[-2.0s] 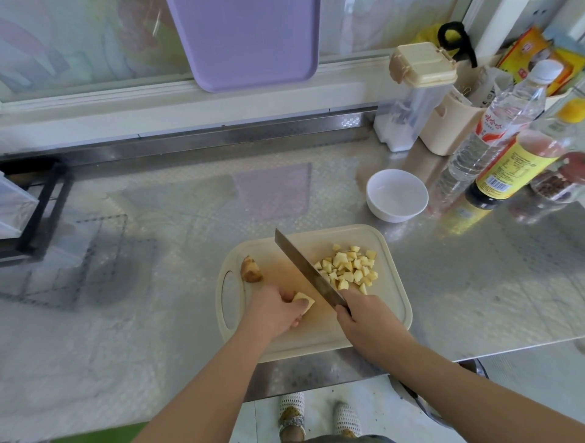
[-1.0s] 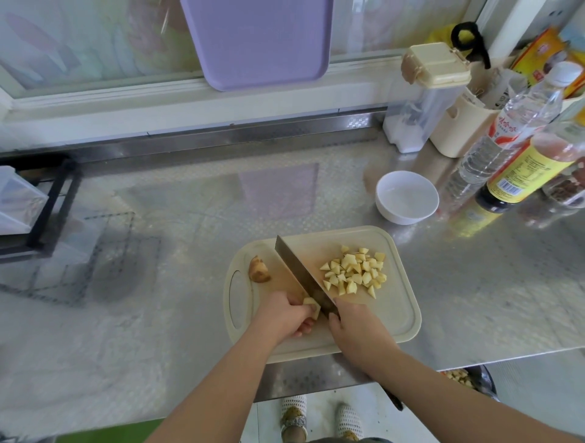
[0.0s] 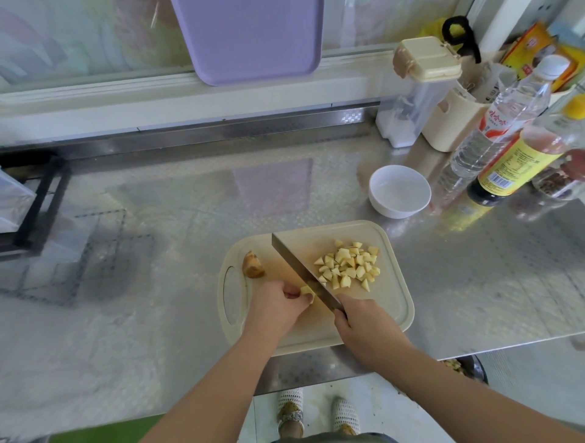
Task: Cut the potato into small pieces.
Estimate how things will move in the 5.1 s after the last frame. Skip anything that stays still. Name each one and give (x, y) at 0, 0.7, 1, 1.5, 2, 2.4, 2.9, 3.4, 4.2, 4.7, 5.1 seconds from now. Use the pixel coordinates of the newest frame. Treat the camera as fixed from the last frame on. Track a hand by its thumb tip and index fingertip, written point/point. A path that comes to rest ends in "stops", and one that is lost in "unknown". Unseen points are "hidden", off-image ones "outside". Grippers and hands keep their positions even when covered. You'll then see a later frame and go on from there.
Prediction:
kitchen knife with black handle: (314, 281) (314, 271) (319, 276) (322, 279) (322, 278) (313, 280) (309, 280) (314, 273) (316, 280) (310, 285) (300, 280)
left hand: (311, 296)/(300, 294) (311, 300)/(304, 292) (306, 296)/(306, 284) (312, 303)/(308, 293) (302, 293)/(297, 281) (304, 295)/(298, 293) (303, 296)/(298, 294) (302, 292)/(297, 288) (305, 300)/(298, 296) (301, 301)/(296, 302) (301, 302)/(295, 302)
right hand: (335, 308)/(337, 319) (332, 296)/(332, 306) (338, 302)/(339, 315) (341, 304)/(339, 315) (342, 303)/(345, 319) (328, 305)/(333, 319) (323, 304)/(327, 316) (329, 296)/(327, 301) (333, 306)/(337, 318) (326, 312)/(330, 322) (318, 301)/(317, 306)

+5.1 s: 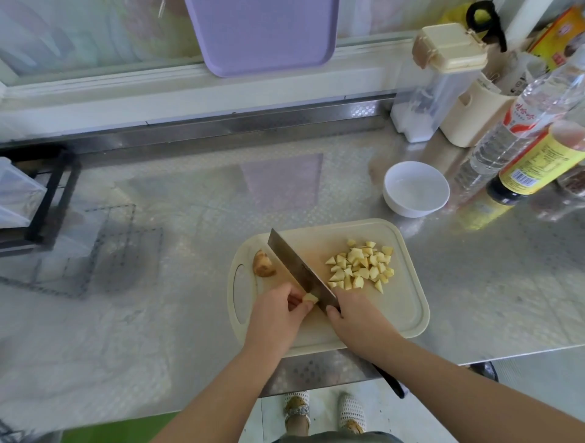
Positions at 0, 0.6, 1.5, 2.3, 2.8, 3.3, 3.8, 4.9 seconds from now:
kitchen knife with black handle: (311, 279) (325, 275) (323, 279) (328, 282) (328, 280) (328, 280) (322, 286) (328, 274)
left hand: (312, 302)/(305, 302) (315, 309)/(307, 303) (313, 303)/(314, 296) (320, 308)/(317, 308) (313, 318)/(311, 316) (317, 311)/(306, 305) (308, 303)/(307, 301) (306, 311)/(310, 300)
right hand: (329, 302)/(329, 306) (345, 301)/(350, 313) (340, 309)/(344, 319) (346, 312)/(351, 322) (347, 311)/(349, 320) (345, 309)/(348, 318) (338, 316)/(343, 327) (345, 300)/(348, 311)

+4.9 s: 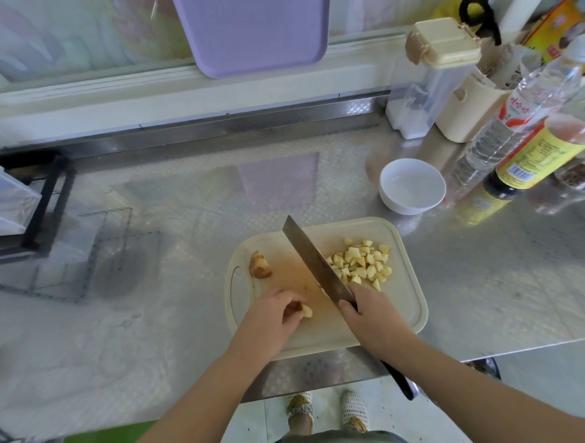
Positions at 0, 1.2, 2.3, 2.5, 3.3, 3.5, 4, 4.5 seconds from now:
kitchen knife with black handle: (325, 274) (308, 280) (321, 284) (318, 285) (309, 277) (327, 273) (316, 282) (317, 281)
pale potato piece: (305, 311) (308, 297) (314, 300) (313, 301) (311, 301) (312, 298) (308, 290) (308, 288)
left hand: (304, 312)/(308, 301) (308, 308)/(305, 305) (313, 309)/(310, 305) (314, 308)/(312, 305) (313, 307)/(310, 310) (309, 301)/(311, 299) (304, 293)/(302, 290) (311, 293)/(306, 284)
right hand: (343, 300)/(346, 311) (326, 306)/(328, 313) (340, 315)/(346, 326) (337, 317)/(339, 324) (327, 305)/(328, 312) (343, 300)/(345, 309) (334, 312)/(337, 320) (337, 310)/(340, 320)

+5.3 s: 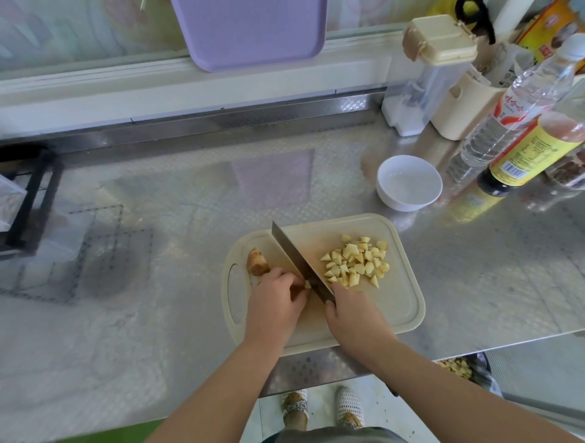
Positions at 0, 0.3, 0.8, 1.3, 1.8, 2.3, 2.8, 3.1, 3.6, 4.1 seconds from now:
kitchen knife with black handle: (310, 271) (336, 255) (367, 277) (372, 283) (368, 279) (343, 248) (315, 267) (324, 258) (303, 271) (303, 272)
pale potato piece: (307, 285) (326, 278) hidden hidden hidden hidden hidden hidden hidden hidden
brown-skinned potato chunk: (257, 263) (257, 263) (257, 263) (257, 263) (257, 263) (258, 263) (275, 279) (290, 278) (292, 282) (291, 283)
pile of diced potato: (356, 261) (356, 261) (360, 258) (372, 253) (375, 251) (358, 263) stops
left hand: (308, 288)/(304, 285) (322, 280)/(322, 275) (313, 258)/(332, 252) (351, 264)/(366, 259) (352, 262)/(369, 254) (247, 239)/(255, 219) (279, 285)/(272, 278) (293, 279)/(283, 263) (298, 284)/(287, 284) (298, 285)/(286, 282)
right hand: (329, 299)/(332, 307) (354, 287)/(360, 298) (378, 287)/(380, 274) (382, 286)/(386, 283) (379, 292)/(378, 279) (353, 273)/(351, 273) (328, 292)/(326, 292) (337, 288)/(335, 286) (323, 299)/(326, 312) (321, 301)/(322, 312)

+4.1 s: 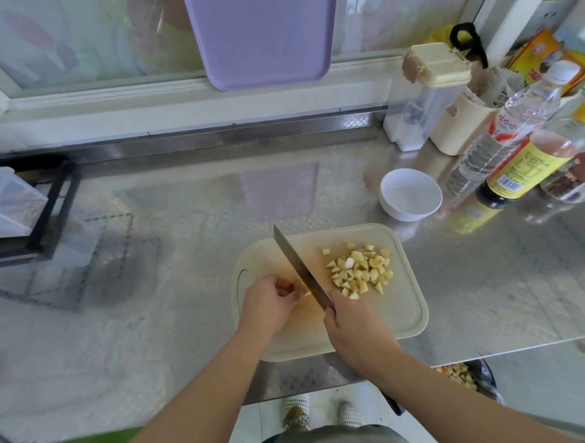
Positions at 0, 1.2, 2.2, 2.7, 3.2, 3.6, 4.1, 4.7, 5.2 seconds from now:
kitchen knife with black handle: (310, 278) (321, 262) (334, 271) (327, 278) (321, 285) (315, 284) (333, 279) (323, 289) (314, 286)
brown-skinned potato chunk: (298, 289) (273, 271) stops
left hand: (304, 291)/(293, 288) (265, 263)/(266, 245) (319, 306)/(311, 277) (316, 298)/(302, 278) (315, 297)/(302, 284) (317, 296)/(305, 287) (314, 298)/(304, 289) stops
right hand: (327, 306)/(328, 316) (327, 285)/(332, 294) (349, 300)/(352, 312) (349, 308)/(350, 317) (345, 314)/(346, 318) (350, 318)/(342, 312) (353, 307)/(356, 321) (348, 316)/(353, 327) (341, 312)/(342, 316)

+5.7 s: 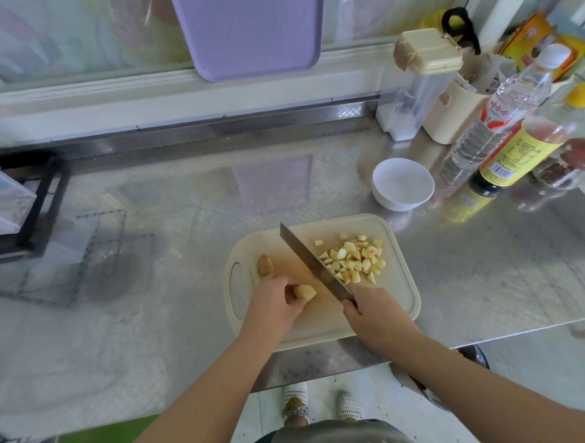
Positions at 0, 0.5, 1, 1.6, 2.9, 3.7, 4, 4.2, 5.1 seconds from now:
kitchen knife with black handle: (324, 271) (317, 278) (308, 274) (318, 277) (319, 274) (308, 275) (315, 266) (317, 272) (310, 275)
left hand: (305, 298)/(300, 282) (313, 293)/(304, 291) (313, 294)/(303, 291) (311, 295)/(305, 286) (310, 295)/(303, 296) (309, 289)/(300, 300) (307, 292)/(301, 295) (301, 289)/(296, 285) (302, 289)/(297, 290)
right hand: (345, 299)/(349, 313) (341, 308)/(345, 319) (332, 303)/(334, 308) (343, 302)/(349, 315) (341, 301)/(346, 312) (328, 304)/(328, 309) (331, 290)/(331, 298) (340, 297)/(344, 308) (327, 301)/(328, 311)

